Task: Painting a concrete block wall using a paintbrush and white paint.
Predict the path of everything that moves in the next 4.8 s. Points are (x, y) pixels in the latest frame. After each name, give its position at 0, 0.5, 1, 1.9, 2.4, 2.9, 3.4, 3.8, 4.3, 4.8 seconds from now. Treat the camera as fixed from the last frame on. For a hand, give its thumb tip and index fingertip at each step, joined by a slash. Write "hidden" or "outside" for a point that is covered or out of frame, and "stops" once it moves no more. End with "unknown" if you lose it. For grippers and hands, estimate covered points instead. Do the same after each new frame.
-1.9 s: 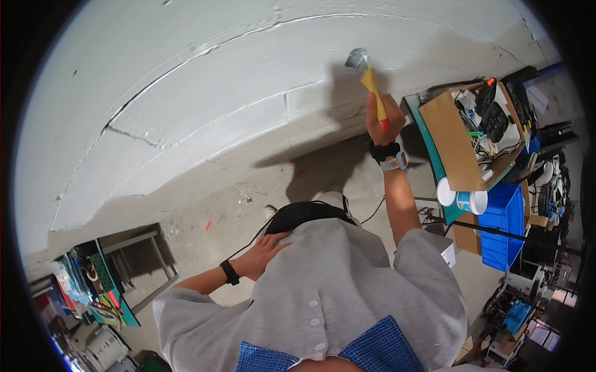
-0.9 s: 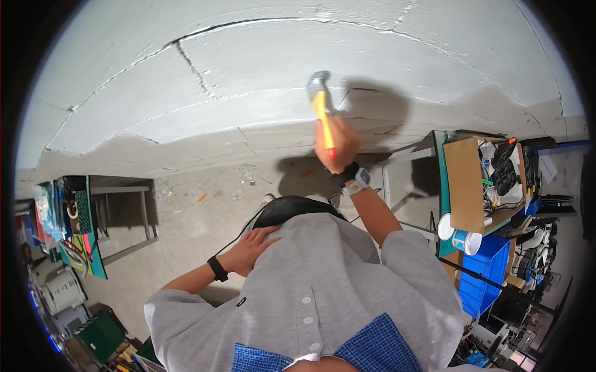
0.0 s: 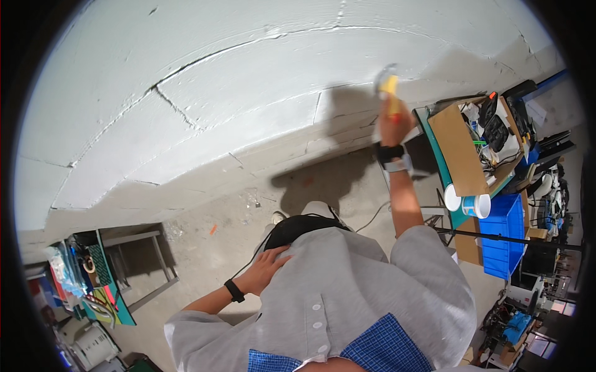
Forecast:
yellow paintbrush with red tip: (390, 89) (398, 83) (310, 109) (166, 164) (266, 107) (292, 101) (350, 94) (363, 77) (369, 91) (409, 226)
left hand: (283, 284)/(293, 252) (313, 295)/(327, 257) (321, 310)/(335, 272) (271, 328)/(268, 297) (253, 320)/(251, 298) (234, 295)/(245, 279) (232, 283)/(248, 268) (233, 277)/(247, 259) (236, 284)/(247, 259) (235, 283)/(249, 271)
right hand: (385, 95)/(386, 101) (397, 92)/(397, 97) (321, 117)/(324, 113) (177, 171)/(181, 168) (264, 118)/(265, 117) (296, 112)/(297, 112) (363, 95)/(348, 97) (377, 85)/(357, 86) (381, 98)/(364, 100) (424, 228)/(403, 227)

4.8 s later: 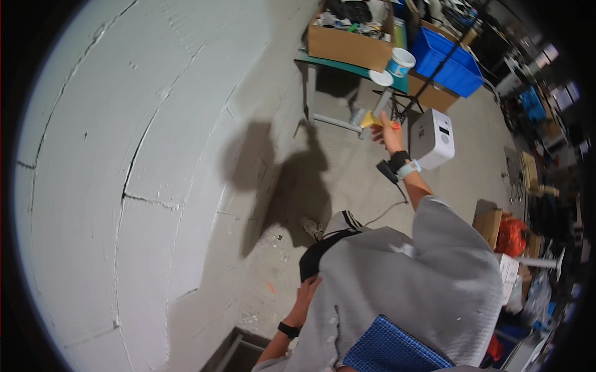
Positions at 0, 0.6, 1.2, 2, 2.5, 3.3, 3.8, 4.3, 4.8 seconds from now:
yellow paintbrush with red tip: (372, 120) (422, 154) (423, 142) (439, 121) (434, 86) (431, 65) (424, 50) (399, 59) (395, 67)
left hand: (319, 295)/(318, 275) (305, 215)/(302, 204) (352, 140)/(352, 130) (361, 100)/(364, 95) (358, 103)/(354, 96) (363, 99)/(362, 101) (368, 100)/(367, 103) (369, 102)/(370, 103) (367, 102)/(363, 99)
right hand: (380, 108)/(371, 126) (431, 148)/(423, 159) (427, 135)/(424, 146) (440, 115)/(442, 128) (436, 81)/(438, 87) (432, 59)/(434, 64) (427, 45)/(427, 49) (400, 58)/(401, 57) (398, 68)/(398, 66)

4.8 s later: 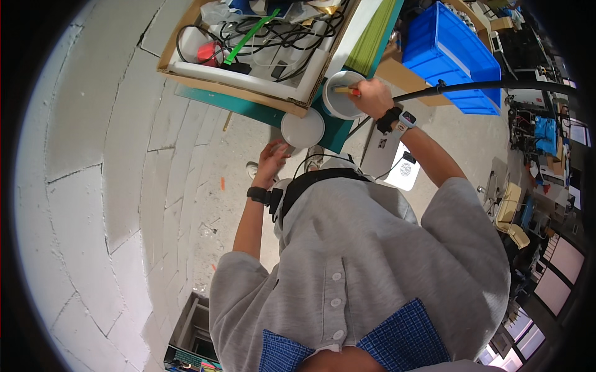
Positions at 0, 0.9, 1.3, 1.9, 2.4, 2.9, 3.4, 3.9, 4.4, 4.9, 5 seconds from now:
left hand: (282, 148)/(281, 137) (286, 149)/(282, 136) (283, 147)/(280, 137) (285, 142)/(285, 131) (277, 150)/(268, 137) (327, 149)/(340, 135) (340, 146)/(349, 120) (340, 147)/(349, 119) (340, 148)/(348, 117) (344, 151)/(348, 119) (345, 150)/(350, 118)
right hand: (349, 93)/(352, 88) (345, 86)/(352, 83) (343, 88)/(353, 84) (340, 89)/(339, 84) (347, 86)/(354, 83) (346, 87)/(345, 81) (355, 96)/(346, 91) (350, 87)/(354, 85) (346, 82)/(354, 78) (347, 88)/(354, 86) (346, 86)/(352, 84)

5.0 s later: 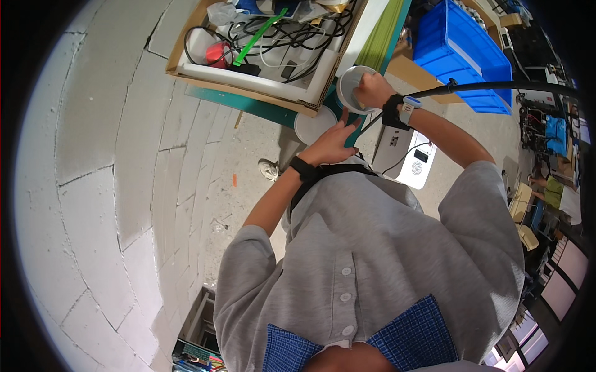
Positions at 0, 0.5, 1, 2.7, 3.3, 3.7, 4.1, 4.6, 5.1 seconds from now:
yellow paintbrush with red tip: (359, 88) (346, 96) (365, 91) (96, 193) (96, 175) (100, 220) (96, 189) (93, 211) (84, 216)
left hand: (356, 150)/(360, 118) (346, 151)/(352, 120) (348, 144)/(346, 113) (229, 269)/(221, 264) (257, 280)/(242, 256) (251, 273)/(229, 252) (251, 279)/(221, 255) (247, 279)/(223, 258) (236, 273)/(222, 252)
right hand: (356, 85)/(362, 83) (347, 83)/(348, 93) (369, 81)/(376, 91) (96, 191)/(96, 181) (113, 178)/(100, 172) (114, 222)/(97, 220) (111, 187)/(98, 187) (107, 216)/(92, 213) (104, 219)/(87, 215)

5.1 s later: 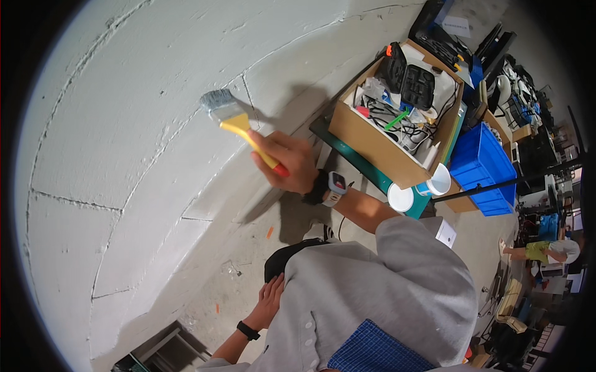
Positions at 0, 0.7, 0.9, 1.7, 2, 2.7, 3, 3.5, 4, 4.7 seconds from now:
yellow paintbrush with red tip: (238, 126) (247, 128) (248, 128) (260, 126) (263, 108) (261, 79) (264, 66) (263, 98) (260, 126) (257, 140)
left hand: (285, 305)/(283, 278) (294, 309)/(284, 281) stops
right hand: (256, 152)/(253, 128) (266, 147)/(254, 131) (262, 148)/(252, 132) (280, 127)/(267, 122) (272, 93)/(262, 99) (265, 57)/(258, 67) (272, 45)/(263, 52) (284, 104)/(270, 101) (275, 135)/(264, 129) (271, 147)/(263, 143)

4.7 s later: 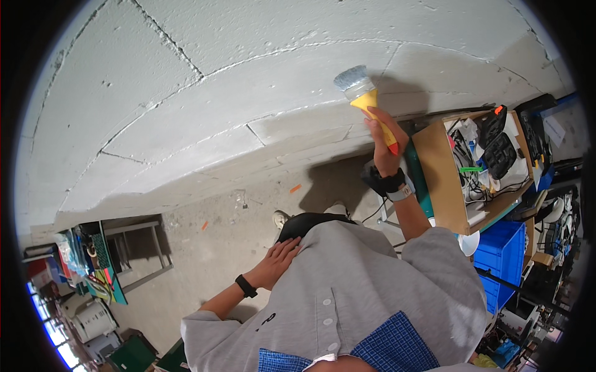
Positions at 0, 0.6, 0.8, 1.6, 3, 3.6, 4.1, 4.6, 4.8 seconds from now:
yellow paintbrush with red tip: (367, 103) (370, 103) (356, 99) (367, 103) (338, 99) (393, 87) (213, 129) (371, 85) (387, 88)
left hand: (292, 277)/(300, 242) (292, 282)/(295, 248) (290, 284)/(293, 249) (260, 283)/(272, 251) (294, 300)/(296, 265) (290, 303)/(294, 268) (258, 298)/(260, 267) (263, 288)/(270, 264) (268, 288)/(274, 262)
right hand: (376, 117)/(370, 109) (369, 120)/(365, 114) (350, 113)/(347, 108) (360, 109)/(361, 104) (332, 113)/(325, 103) (386, 99)/(384, 91) (221, 142)/(212, 139) (371, 97)/(369, 92) (384, 100)/(384, 94)

